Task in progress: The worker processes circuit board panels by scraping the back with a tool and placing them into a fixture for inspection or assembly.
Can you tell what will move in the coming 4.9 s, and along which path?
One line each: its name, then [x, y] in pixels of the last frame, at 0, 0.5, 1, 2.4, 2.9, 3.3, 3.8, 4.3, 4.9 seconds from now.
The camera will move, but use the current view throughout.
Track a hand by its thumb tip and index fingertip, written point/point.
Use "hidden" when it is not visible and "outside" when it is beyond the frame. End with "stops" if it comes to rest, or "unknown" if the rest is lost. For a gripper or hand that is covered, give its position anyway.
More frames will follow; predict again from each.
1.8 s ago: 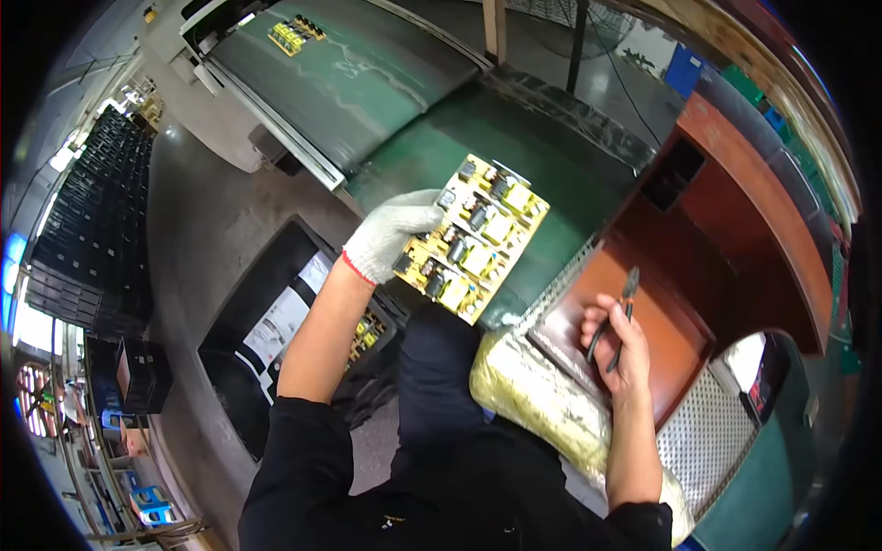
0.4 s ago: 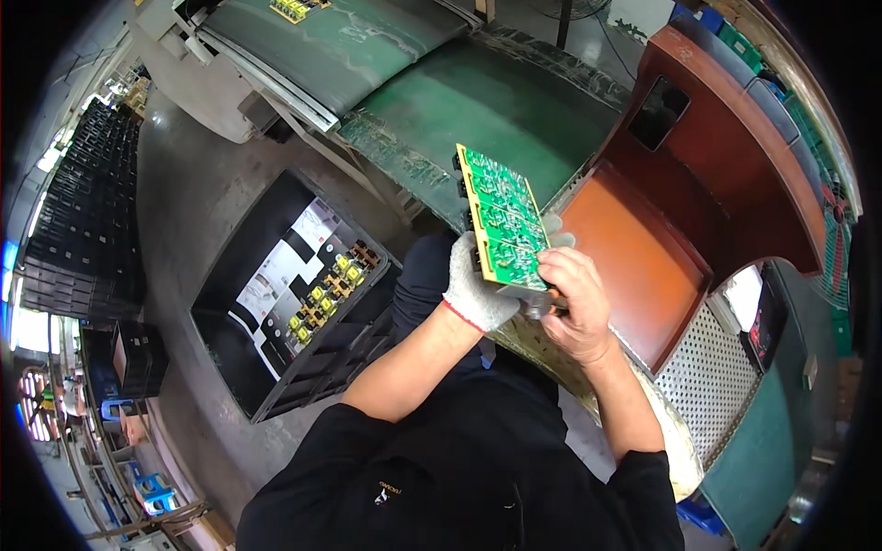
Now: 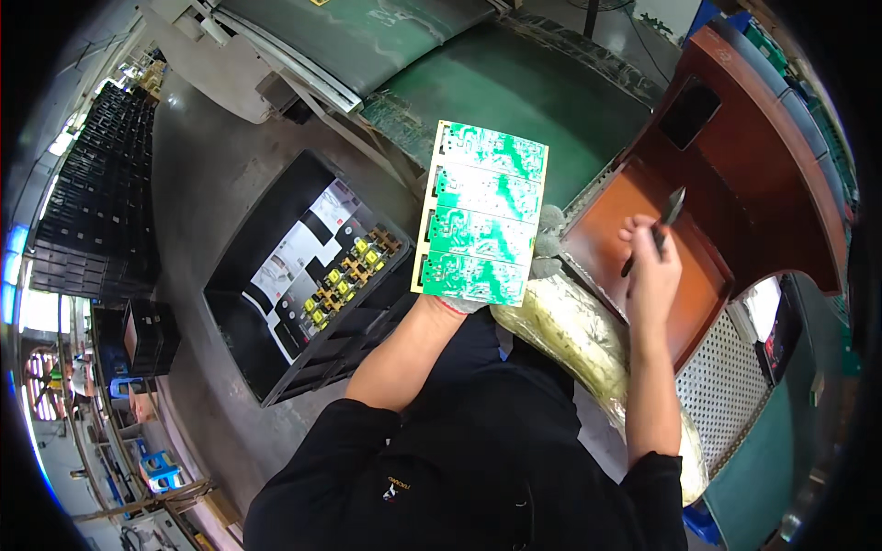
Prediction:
green and yellow circuit board panel: [482, 212] [451, 221] [388, 225] [328, 216] [341, 214] stops
left hand: [469, 189]/[533, 187] [424, 194]/[490, 172] [393, 203]/[456, 191] [328, 214]/[327, 221] [333, 226]/[340, 237] [315, 251]/[311, 259] [306, 222]/[306, 222] [300, 73]/[314, 83] [348, 3]/[350, 17]
right hand: [628, 231]/[635, 219] [660, 223]/[643, 220] [657, 223]/[638, 218] [657, 231]/[638, 221] [661, 234]/[641, 223] [661, 228]/[643, 221] [639, 234]/[630, 229] [647, 227]/[631, 225] [644, 240]/[621, 235]

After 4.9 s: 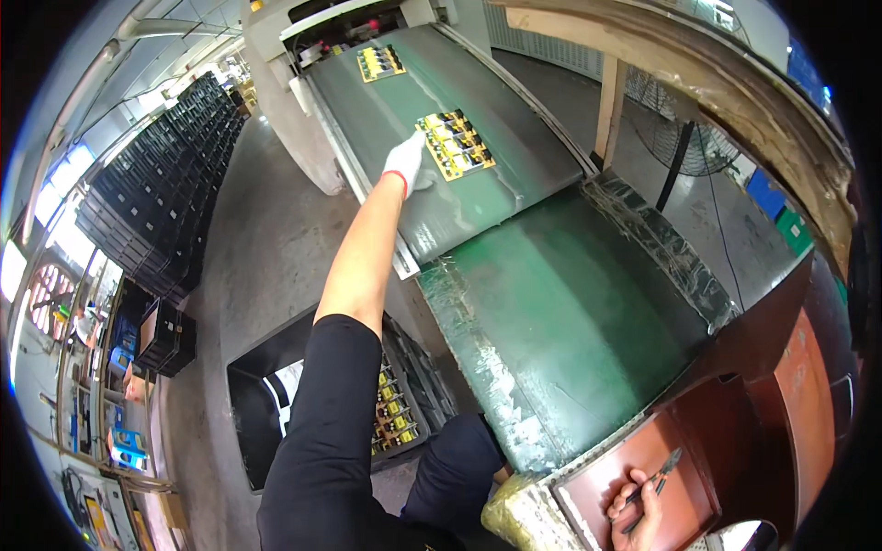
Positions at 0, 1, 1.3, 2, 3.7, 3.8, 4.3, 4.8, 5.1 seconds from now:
green and yellow circuit board panel: [456, 143] [489, 165] [543, 259] [623, 539] [551, 474] stops
cutting pliers with black and orange handles: [656, 482] [653, 471] [655, 474] [683, 529] [589, 539] [590, 537] stops
left hand: [422, 129]/[422, 140] [476, 154]/[471, 150] [512, 243]/[517, 230] [608, 526]/[622, 508] [522, 435]/[594, 439] stops
right hand: [648, 477]/[630, 464] [647, 476]/[630, 466] [647, 473]/[631, 466] [662, 532]/[654, 519] outside/[598, 542] outside/[597, 545] [589, 548]/[601, 542] stops

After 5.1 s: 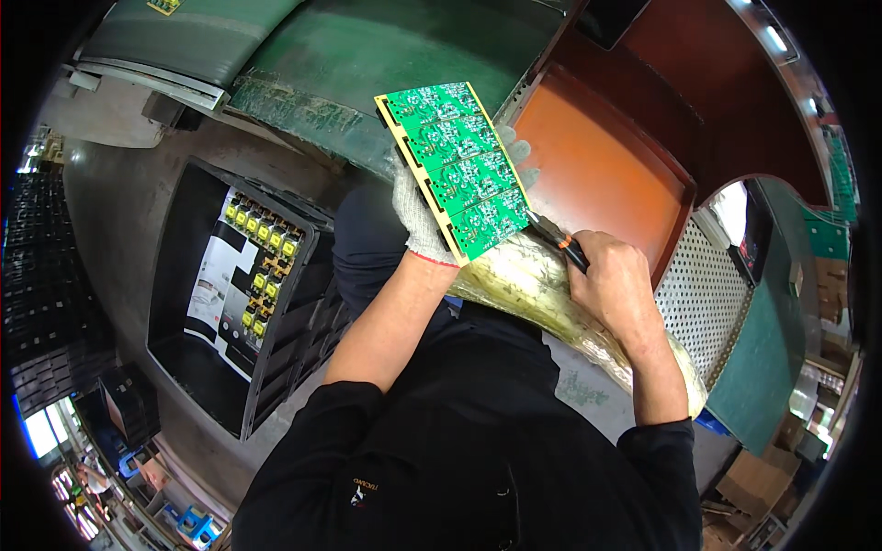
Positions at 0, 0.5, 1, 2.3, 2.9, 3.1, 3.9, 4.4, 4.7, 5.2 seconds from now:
cutting pliers with black and orange handles: [564, 241] [561, 246] [559, 240] [551, 216] [555, 196] [543, 188] [543, 187] [546, 185] [541, 193] [540, 157]
right hand: [574, 261]/[578, 243] [573, 268]/[579, 251] [570, 255]/[578, 250] [557, 233]/[569, 220] [561, 217]/[569, 215] [553, 204]/[561, 202] [555, 203]/[563, 196] [554, 203]/[563, 198] [551, 205]/[558, 196] [552, 175]/[558, 168]

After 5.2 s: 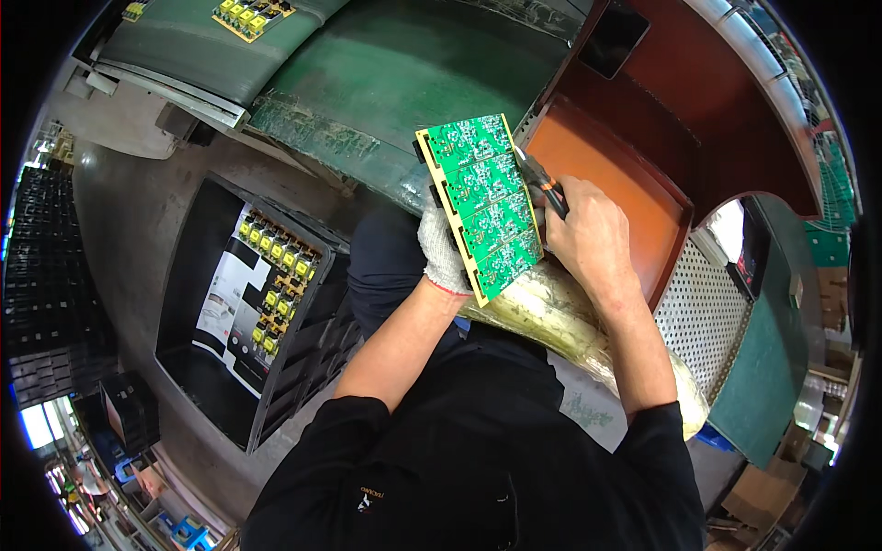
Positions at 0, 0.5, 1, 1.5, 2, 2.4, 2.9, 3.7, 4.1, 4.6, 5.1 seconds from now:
green and yellow circuit board panel: [481, 204] [482, 204] [484, 205] [485, 205] [487, 206] [489, 206] [471, 198] stops
cutting pliers with black and orange handles: [546, 185] [543, 185] [544, 184] [547, 182] [545, 186] [544, 179] [566, 215] [549, 281] [554, 283] [549, 278] [531, 247]
left hand: [427, 175]/[493, 156] [431, 176]/[488, 158] [432, 175]/[488, 159] [439, 180]/[482, 162] [440, 180]/[482, 160] [441, 178]/[485, 160] [417, 172]/[485, 145] stops
right hand: [557, 202]/[563, 195] [553, 202]/[560, 196] [557, 198]/[566, 199] [558, 196]/[567, 199] [555, 205]/[563, 194] [554, 199]/[563, 188] [565, 229]/[572, 219] [556, 297]/[559, 276] [558, 300]/[560, 285] [551, 296]/[554, 277] [544, 263]/[551, 256]

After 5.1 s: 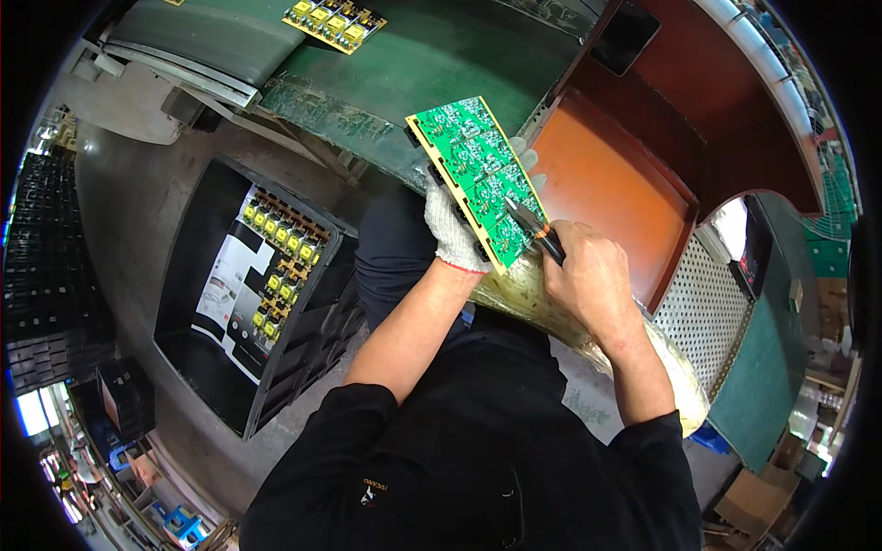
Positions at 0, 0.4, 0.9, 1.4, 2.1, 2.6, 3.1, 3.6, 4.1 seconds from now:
green and yellow circuit board panel: [478, 179] [478, 180] [479, 180] [480, 181] [482, 181] [485, 180] [487, 179] [486, 182] [253, 215]
cutting pliers with black and orange handles: [542, 233] [540, 240] [548, 219] [529, 199] [530, 208] [521, 167] [523, 170] [519, 175] [514, 171]
right hand: [554, 249]/[560, 243] [554, 255]/[556, 246] [554, 235]/[556, 225] [547, 219]/[553, 215] [547, 225]/[549, 217] [537, 190]/[542, 180] [540, 193]/[543, 184] [535, 196]/[540, 188] [513, 183]/[511, 167]

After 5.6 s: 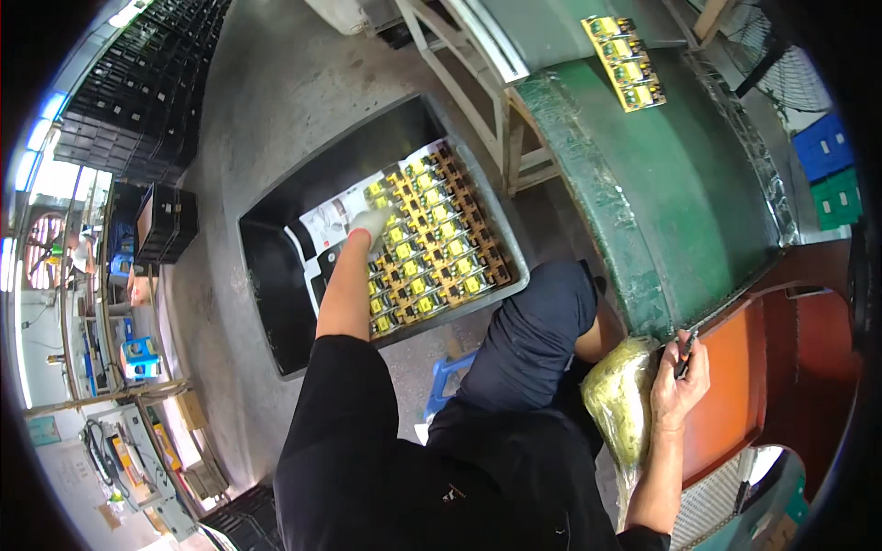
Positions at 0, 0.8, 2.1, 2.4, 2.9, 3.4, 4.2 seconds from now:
green and yellow circuit board panel: [623, 63] [623, 63] [724, 409] [711, 386] [673, 321] [666, 315] [665, 317]
cutting pliers with black and orange handles: [685, 353] [714, 341] [758, 421] [754, 410] [696, 426] [682, 422] [683, 418]
left hand: [386, 208]/[378, 223] [579, 63]/[576, 61] [734, 369]/[729, 380] [736, 353]/[738, 363] [685, 294]/[722, 317] [673, 290]/[719, 308] [670, 292]/[717, 308]
right hand: [673, 346]/[680, 333] [695, 338]/[693, 322] [749, 415]/[742, 394] [735, 420]/[734, 396] [688, 433]/[695, 430] [678, 433]/[690, 423] [680, 433]/[688, 427]

